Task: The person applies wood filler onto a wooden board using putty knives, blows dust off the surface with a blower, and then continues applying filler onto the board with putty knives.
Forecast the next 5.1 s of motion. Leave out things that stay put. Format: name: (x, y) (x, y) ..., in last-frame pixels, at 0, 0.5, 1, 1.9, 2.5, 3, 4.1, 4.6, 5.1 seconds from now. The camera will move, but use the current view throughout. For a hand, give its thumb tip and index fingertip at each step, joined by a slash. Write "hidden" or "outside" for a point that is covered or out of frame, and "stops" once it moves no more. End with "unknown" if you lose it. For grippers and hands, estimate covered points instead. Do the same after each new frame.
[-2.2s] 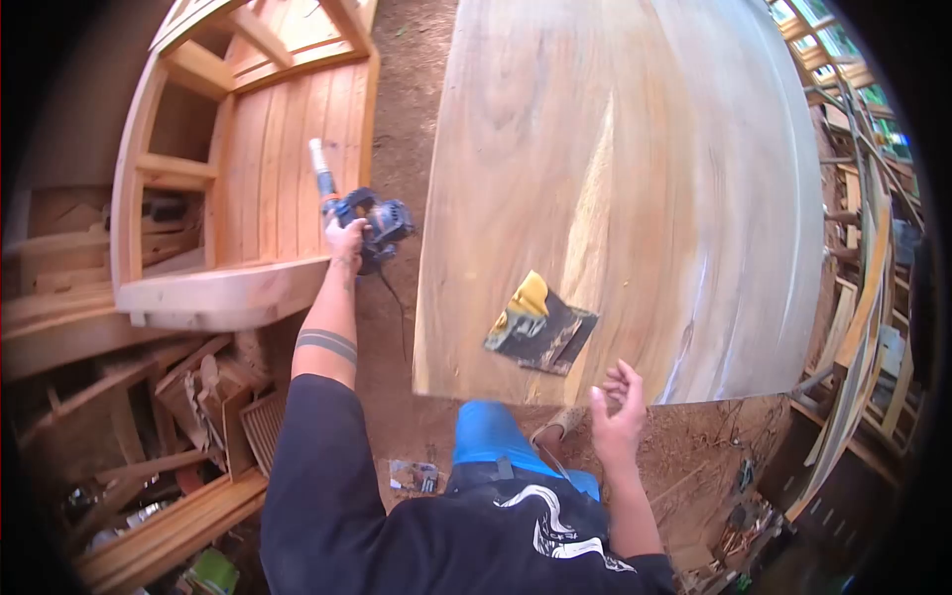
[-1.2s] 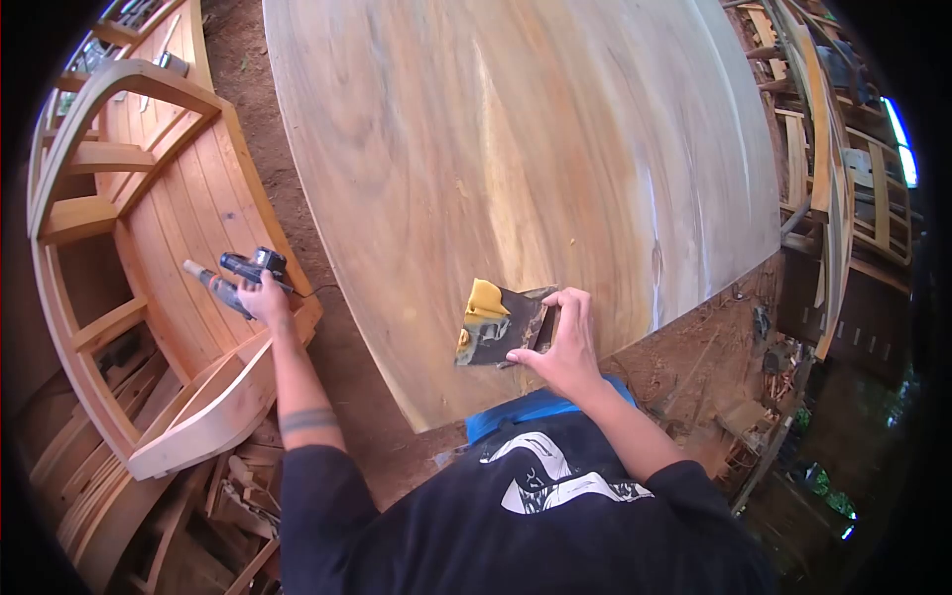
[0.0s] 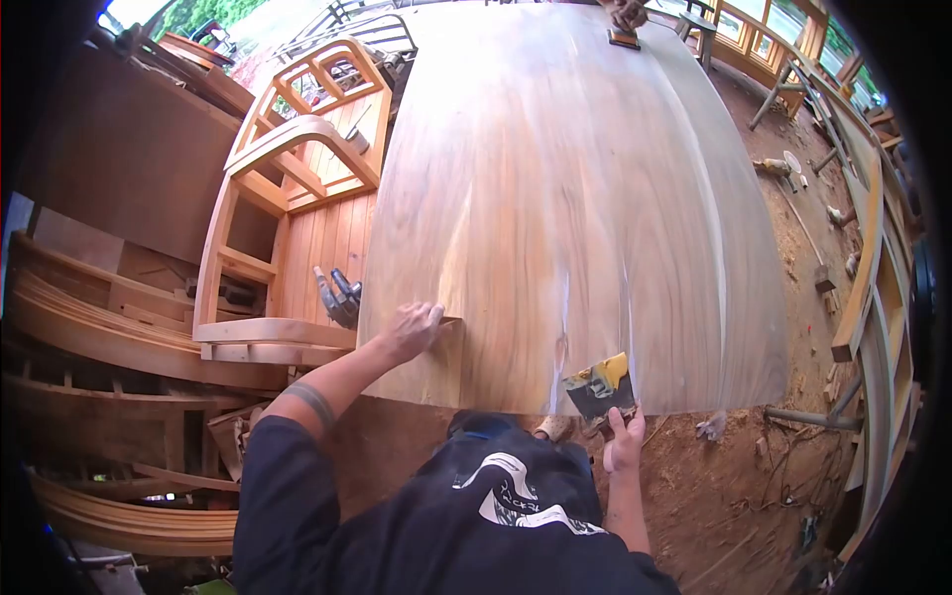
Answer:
wide putty knife with yellow filler lump: (599, 387) (607, 381) (634, 394) (662, 396) (668, 413) (655, 400) (670, 391) (679, 415) (677, 417)
plain metal putty knife: (445, 321) (467, 129) (498, 85) (486, 400) (412, 402) (444, 412) (644, 433) (528, 371) (529, 345)
left hand: (441, 329)/(439, 319) (466, 138)/(478, 138) (494, 84)/(498, 84) (466, 398)/(487, 392) (397, 415)/(416, 404) (432, 426)/(447, 406) (617, 452)/(644, 438) (515, 375)/(536, 354) (529, 371)/(540, 336)
right hand: (613, 410)/(624, 393) (616, 395)/(632, 384) (636, 403)/(648, 397) (680, 407)/(680, 390) (683, 425)/(686, 404) (679, 406)/(672, 392) (700, 396)/(692, 382) (706, 418)/(699, 404) (702, 423)/(697, 408)

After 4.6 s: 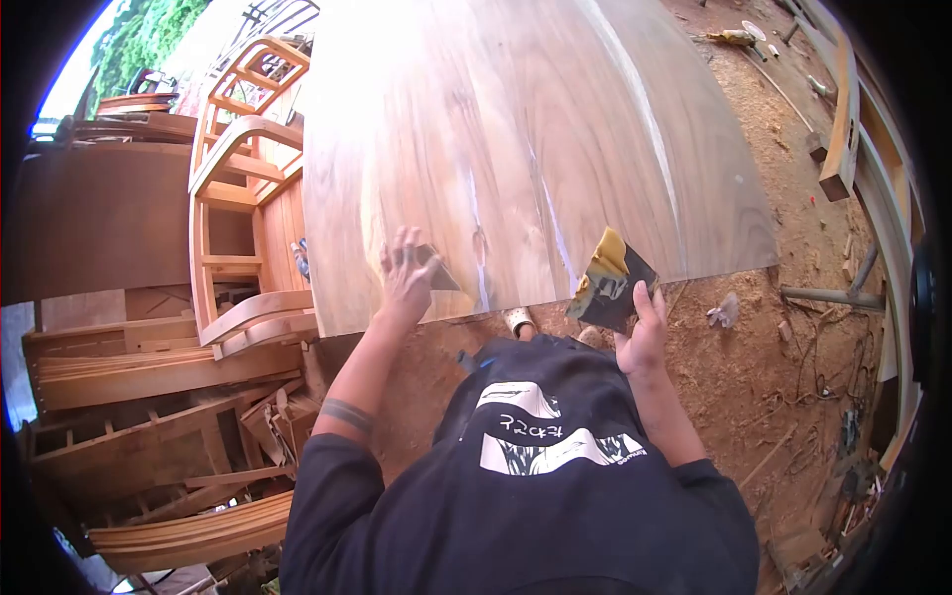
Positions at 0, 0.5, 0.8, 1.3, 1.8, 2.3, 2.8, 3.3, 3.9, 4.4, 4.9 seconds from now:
wide putty knife with yellow filler lump: (613, 284) (613, 287) (605, 285) (600, 287) (605, 298) (621, 283) (640, 281) (623, 276) (598, 164) (556, 135) (574, 98)
plain metal putty knife: (434, 269) (429, 244) (440, 251) (564, 282) (579, 306) (571, 307) (563, 305) (590, 273) (562, 153) (510, 113) (423, 62)
left hand: (423, 276)/(436, 251) (436, 269)/(439, 233) (429, 263)/(441, 239) (524, 304)/(573, 284) (539, 316)/(587, 305) (561, 324)/(584, 293) (549, 326)/(586, 291) (567, 285)/(608, 271) (539, 176)/(565, 148) (479, 121)/(516, 115) (417, 62)/(435, 53)
right hand: (642, 282)/(636, 268) (641, 289)/(635, 273) (633, 286)/(627, 274) (622, 284)/(618, 274) (630, 291)/(626, 280) (650, 278)/(643, 268) (669, 275)/(660, 260) (648, 268)/(641, 261) (628, 162)/(618, 154) (580, 130)/(577, 128) (591, 90)/(592, 90)

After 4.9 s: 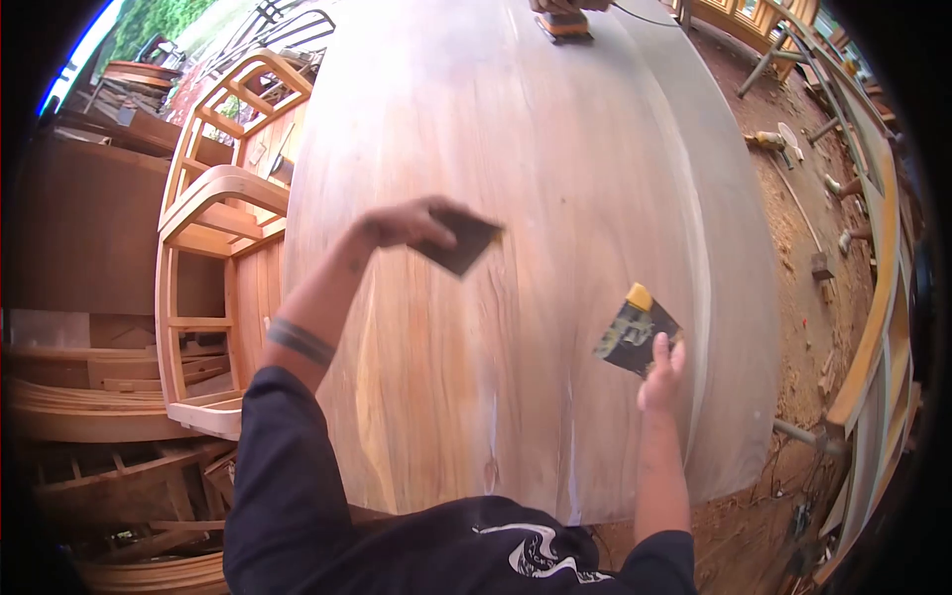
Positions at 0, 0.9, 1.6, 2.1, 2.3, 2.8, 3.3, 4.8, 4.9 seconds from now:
wide putty knife with yellow filler lump: (637, 332) (642, 310) (643, 310) (644, 311) (643, 309) (644, 308) (644, 310) (642, 311) (643, 319)
plain metal putty knife: (460, 239) (448, 94) (478, 180) (492, 141) (502, 187) (507, 155) (497, 128) (514, 243) (517, 287)
left hand: (453, 242)/(478, 222) (440, 89)/(459, 90) (469, 182)/(500, 166) (468, 133)/(496, 140) (478, 167)/(504, 168) (479, 138)/(509, 138) (474, 123)/(500, 126) (485, 244)/(512, 241) (485, 296)/(516, 286)
right hand: (661, 335)/(659, 323) (668, 306)/(668, 295) (667, 305)/(665, 295) (667, 307)/(667, 297) (669, 307)/(669, 296) (670, 305)/(668, 296) (668, 307)/(668, 294) (668, 313)/(667, 298) (668, 322)/(667, 311)

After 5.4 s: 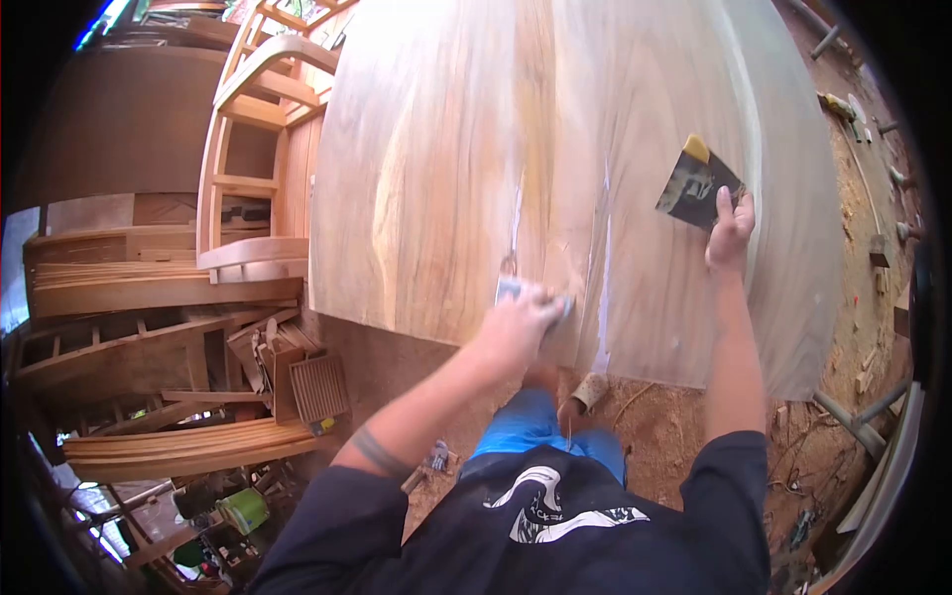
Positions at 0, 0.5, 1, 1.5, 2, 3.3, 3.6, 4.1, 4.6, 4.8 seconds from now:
plain metal putty knife: (531, 299) (525, 38) (519, 335) (500, 74) (510, 22) (528, 91) (510, 94) (525, 142) (509, 345) (501, 156)
left hand: (530, 321)/(557, 296) (521, 40)/(536, 42) (533, 346)/(541, 337) (499, 89)/(521, 71) (487, 24)/(518, 24) (510, 104)/(527, 95) (486, 105)/(516, 101) (488, 138)/(519, 139) (495, 335)/(513, 322) (488, 179)/(502, 172)

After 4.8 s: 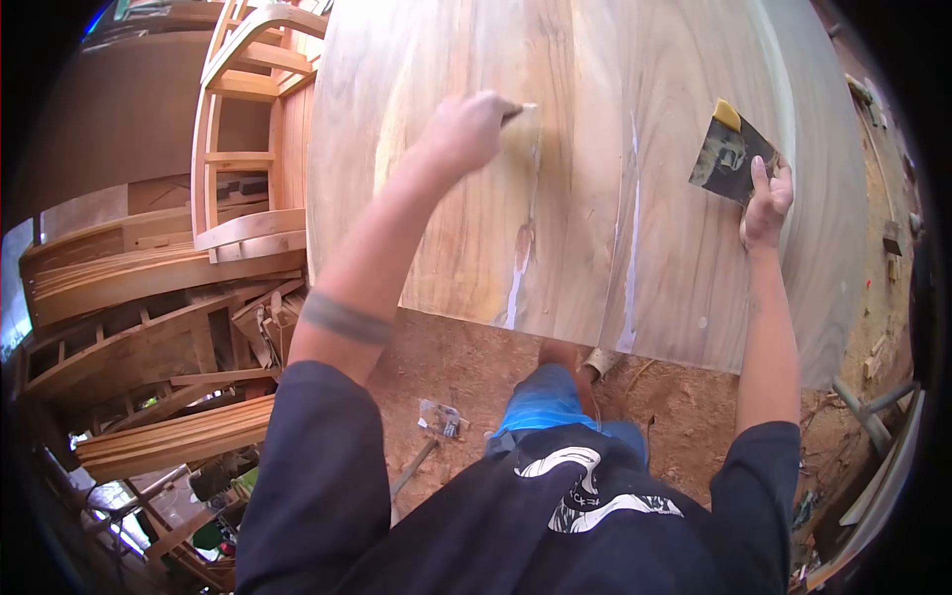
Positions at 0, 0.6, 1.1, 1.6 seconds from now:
plain metal putty knife: (515, 112) (507, 93) (498, 314) (553, 115)
left hand: (501, 137)/(516, 130) (478, 97)/(506, 87) (498, 333)/(518, 313) (529, 137)/(541, 132)

